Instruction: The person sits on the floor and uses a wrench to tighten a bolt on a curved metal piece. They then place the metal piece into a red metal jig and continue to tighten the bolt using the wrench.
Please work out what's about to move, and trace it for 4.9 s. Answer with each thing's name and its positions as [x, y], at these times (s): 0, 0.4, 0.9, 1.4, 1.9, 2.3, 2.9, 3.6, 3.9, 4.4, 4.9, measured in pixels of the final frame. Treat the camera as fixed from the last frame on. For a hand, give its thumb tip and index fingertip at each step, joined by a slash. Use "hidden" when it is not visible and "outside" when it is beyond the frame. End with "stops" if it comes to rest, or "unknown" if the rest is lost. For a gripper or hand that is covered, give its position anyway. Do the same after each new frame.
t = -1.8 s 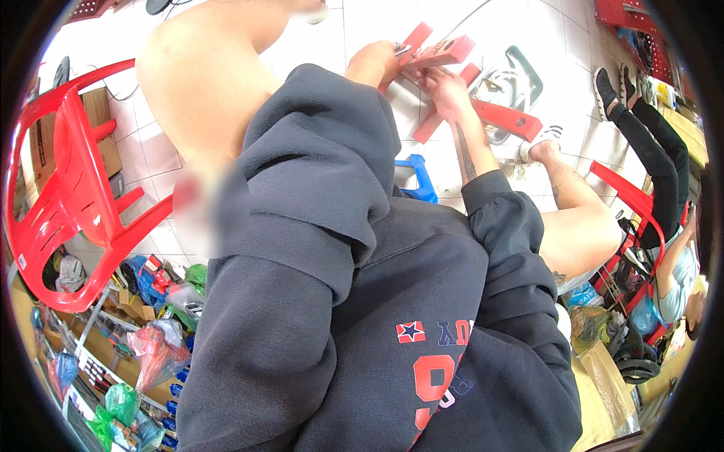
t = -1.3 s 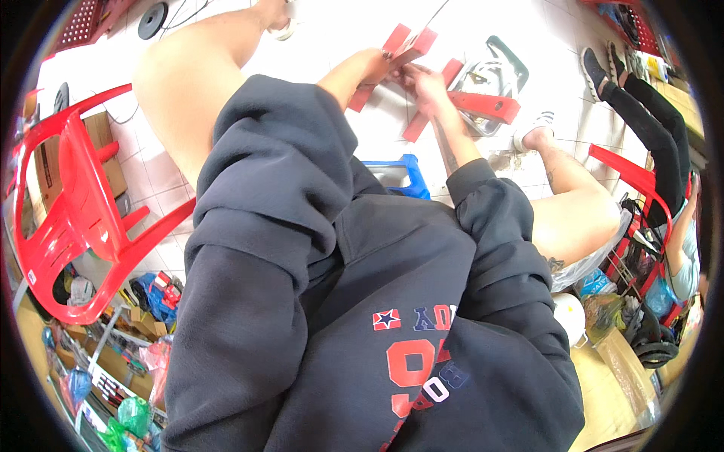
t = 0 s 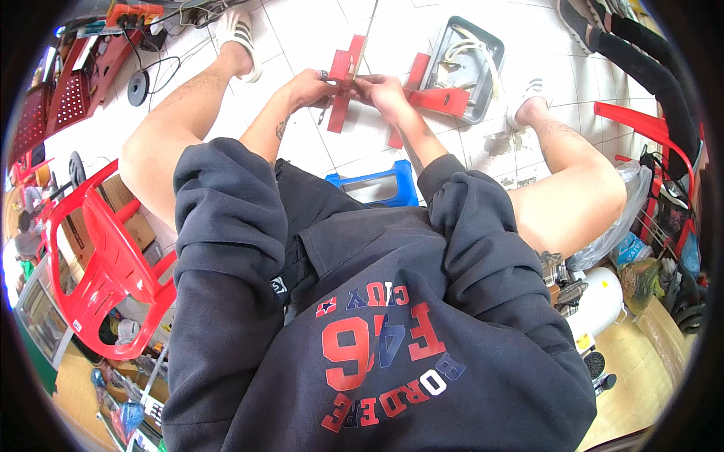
long curved metal piece: [369, 28] [368, 31] [368, 28] [367, 32] [367, 26] [365, 28] [366, 29] [359, 27] [363, 19] [344, 20] [357, 21]
left hand: [338, 89]/[343, 88] [337, 103]/[341, 90] [326, 114]/[340, 88] [327, 121]/[333, 93] [332, 114]/[334, 102] [330, 115]/[333, 100] [339, 96]/[340, 92] [343, 99]/[348, 90] [346, 99]/[343, 88] [329, 109]/[329, 105] [326, 139]/[321, 122]
right hand: [358, 79]/[354, 82] [357, 79]/[353, 83] [358, 80]/[353, 82] [357, 79]/[354, 82] [359, 74]/[352, 82] [355, 76]/[350, 85] [357, 76]/[353, 85] [353, 79]/[346, 85] [349, 52]/[321, 72] [322, 73]/[323, 80] [333, 63]/[339, 92]

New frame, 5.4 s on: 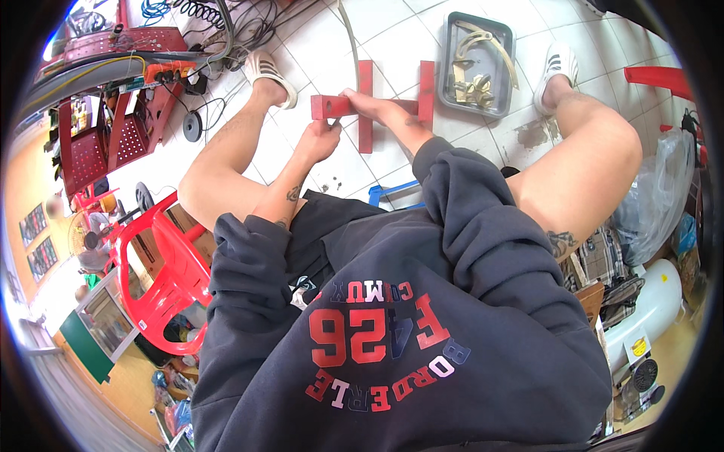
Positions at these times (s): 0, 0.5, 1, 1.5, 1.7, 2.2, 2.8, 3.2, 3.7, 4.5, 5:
small metal wrench: [335, 123] [313, 97] [283, 94] hidden hidden hidden hidden hidden hidden [366, 111] [363, 113]
long curved metal piece: [353, 45] [352, 47] [357, 49] [367, 42] [357, 47] [361, 37] [357, 42] [370, 43] [367, 41] [366, 54] [369, 56]
left hand: [335, 128]/[335, 122] [313, 95]/[312, 99] [262, 80]/[268, 80] [324, 93]/[338, 113] [337, 96]/[346, 113] [354, 94]/[358, 104] [347, 105]/[358, 97] [376, 109]/[376, 106] [340, 108]/[350, 117] [369, 117]/[371, 107] [370, 117]/[369, 108]
right hand: [342, 94]/[333, 105] [343, 94]/[338, 105] [356, 93]/[347, 103] [350, 88]/[340, 104] [351, 88]/[345, 110] [365, 85]/[363, 100] [359, 85]/[363, 90] [371, 86]/[371, 87] stops

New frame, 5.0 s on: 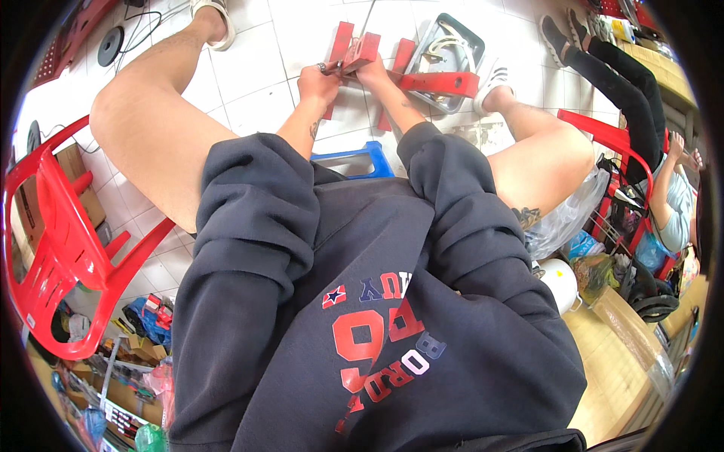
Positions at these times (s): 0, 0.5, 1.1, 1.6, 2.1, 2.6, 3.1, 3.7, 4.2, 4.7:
small metal wrench: [329, 68] [329, 68] [333, 72] [333, 67] [337, 69] [335, 71] [334, 73] [339, 83] [332, 89] [326, 87]
long curved metal piece: [368, 17] [364, 23] [365, 24] [362, 24] [363, 27] [362, 27] [363, 28] [364, 28] [361, 30] [359, 37]
left hand: [336, 74]/[337, 66] [338, 70]/[342, 67] [339, 81]/[340, 71] [340, 73]/[348, 79] [332, 76]/[331, 85] [330, 72]/[327, 88] [344, 69]/[352, 94] [342, 68]/[345, 74] [341, 63]/[344, 69] [340, 62]/[338, 70]

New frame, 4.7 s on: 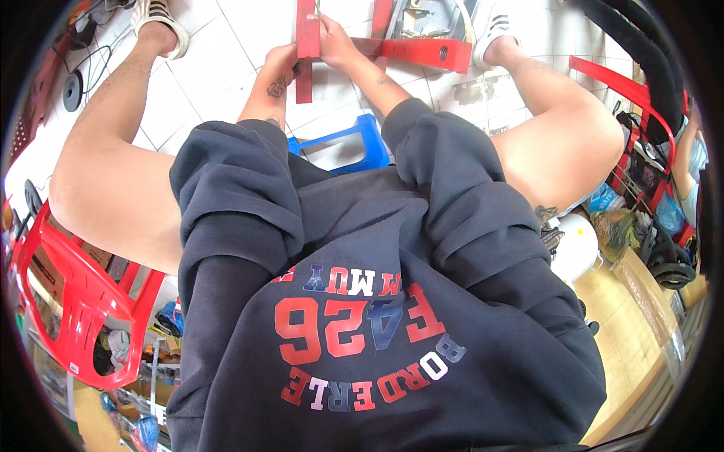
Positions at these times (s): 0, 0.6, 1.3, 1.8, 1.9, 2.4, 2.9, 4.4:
small metal wrench: [296, 70] [300, 66] [302, 51] [297, 35] [297, 32] [294, 35] [306, 22] [298, 34]
left hand: [305, 39]/[306, 48] [305, 39]/[309, 48] [303, 35]/[306, 45] [307, 28]/[309, 38] [308, 26]/[308, 32] [303, 25]/[306, 36] [303, 17]/[306, 32] [283, 16]/[299, 17]

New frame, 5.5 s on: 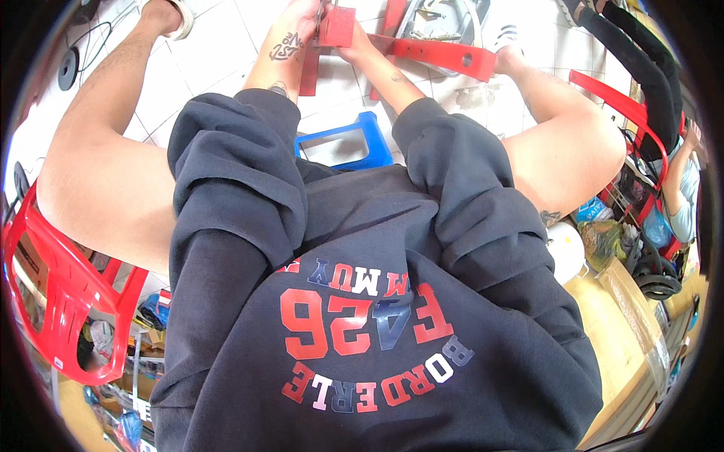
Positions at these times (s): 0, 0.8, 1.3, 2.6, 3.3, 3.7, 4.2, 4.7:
small metal wrench: [321, 16] [319, 17] [323, 7] [303, 12] [296, 53] [300, 59] [279, 55] [297, 58]
left hand: outside outside outside outside [308, 31]/[320, 42] [313, 55]/[324, 63] [298, 42]/[308, 52] [318, 49]/[318, 61]

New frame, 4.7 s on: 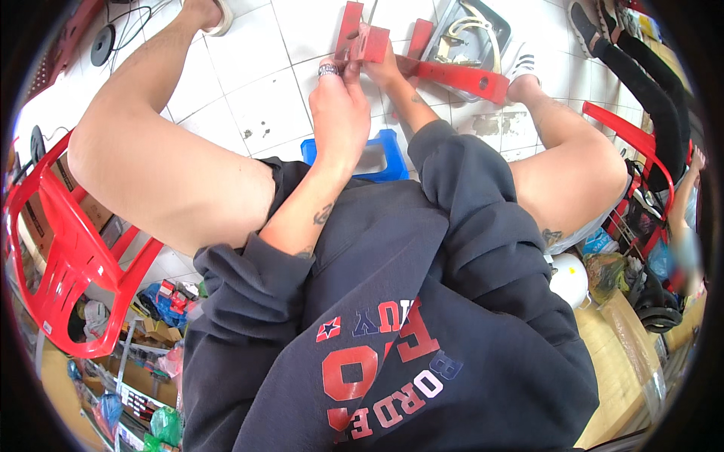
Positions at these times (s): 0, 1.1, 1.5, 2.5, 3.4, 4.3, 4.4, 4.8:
small metal wrench: [330, 69] [332, 74] [336, 28] [350, 25] [346, 27] [345, 8] [347, 9] [351, 12]
left hand: [350, 62]/[349, 74] [355, 62]/[357, 64] [354, 20]/[360, 27] outside/[358, 5] [341, 15]/[343, 26] [358, 4]/outside [360, 4]/[358, 0] [351, 2]/outside
right hand: [360, 28]/[350, 38] [366, 23]/[355, 39] [361, 25]/[348, 38] [357, 31]/[351, 41] [367, 26]/[355, 42] [364, 28]/[362, 30] [362, 26]/[360, 29] [360, 25]/[359, 19]

